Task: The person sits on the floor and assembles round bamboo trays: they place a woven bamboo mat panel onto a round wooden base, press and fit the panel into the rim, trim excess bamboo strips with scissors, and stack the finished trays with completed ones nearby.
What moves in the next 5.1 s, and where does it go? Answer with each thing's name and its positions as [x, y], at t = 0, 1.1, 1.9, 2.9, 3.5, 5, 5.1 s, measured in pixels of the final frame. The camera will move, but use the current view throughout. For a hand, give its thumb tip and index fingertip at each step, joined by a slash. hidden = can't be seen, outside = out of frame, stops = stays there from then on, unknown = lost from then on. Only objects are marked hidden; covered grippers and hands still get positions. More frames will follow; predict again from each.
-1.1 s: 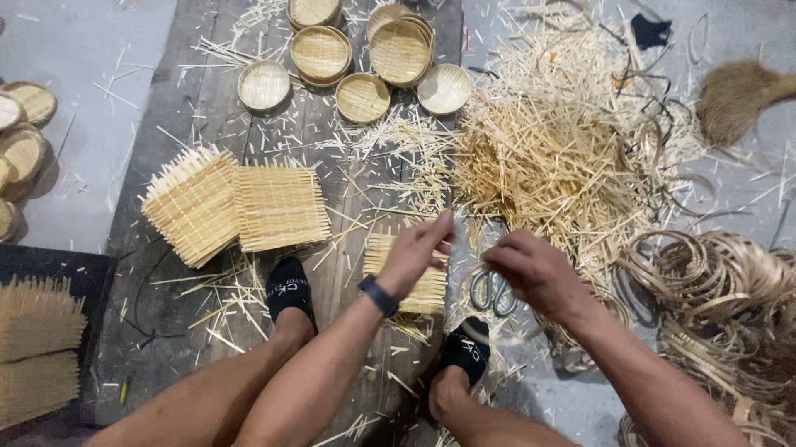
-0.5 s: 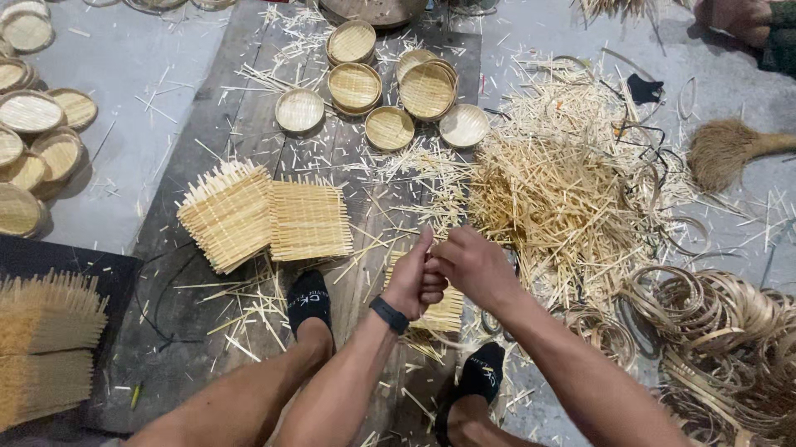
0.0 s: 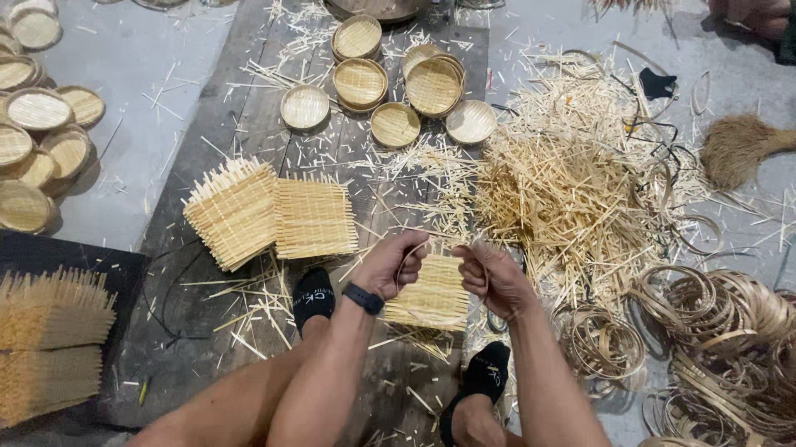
bamboo rim ring: [438, 242] [432, 282] [423, 299] [425, 303] [432, 306] [437, 298] [439, 304]
woven bamboo mat panel: [427, 292] [427, 292] [427, 292] [427, 292] [439, 297] [444, 298] [447, 306]
left hand: [419, 234]/[416, 244] [399, 262]/[399, 266] [394, 291]/[388, 286] [398, 294]/[393, 287] [440, 270]/[439, 269] [438, 287]/[438, 271] [430, 290]/[434, 286]
right hand: [480, 239]/[456, 254] [462, 284]/[465, 279] [453, 297]/[458, 294] [455, 296]/[459, 296] [419, 330]/[414, 350] [522, 283]/[529, 289] [569, 294]/[587, 295]

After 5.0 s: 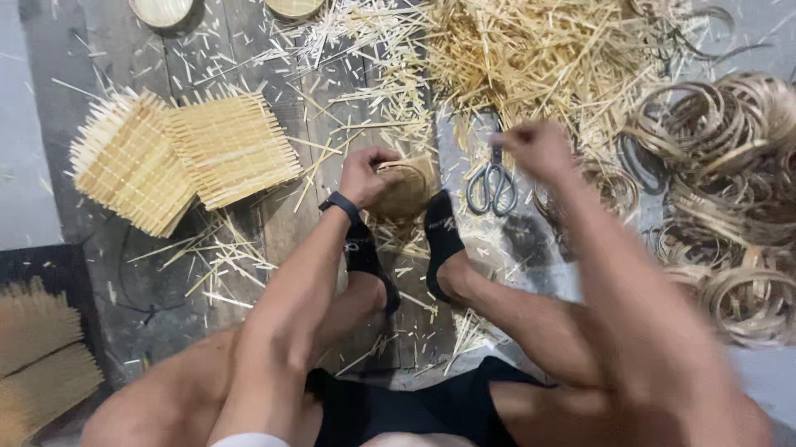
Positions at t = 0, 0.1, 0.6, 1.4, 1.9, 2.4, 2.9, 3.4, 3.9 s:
bamboo rim ring: [404, 186] [409, 192] [388, 198] [404, 194] [404, 193] [395, 192] [399, 194] [399, 190] [394, 187]
woven bamboo mat panel: [404, 189] [409, 195] [390, 200] [405, 197] [405, 195] [396, 194] [401, 195] [400, 191] [395, 188]
large metal scissors: [494, 168] [494, 168] [489, 162] [458, 198] [458, 190] [454, 187] [453, 182] stops
left hand: [402, 175]/[398, 156] [395, 180]/[398, 175] [410, 208]/[378, 188] [423, 209]/[389, 177] [414, 218]/[401, 176] [413, 210]/[391, 166] [399, 208]/[400, 171] [419, 207]/[415, 173] [406, 209]/[414, 178]
right hand: [495, 145]/[505, 149] [551, 143]/[572, 138] [472, 196]/[495, 186] [461, 214]/[485, 195] [478, 200]/[490, 193] [476, 193]/[481, 181] [469, 197]/[482, 179] [459, 200]/[473, 173] [468, 188]/[475, 173]

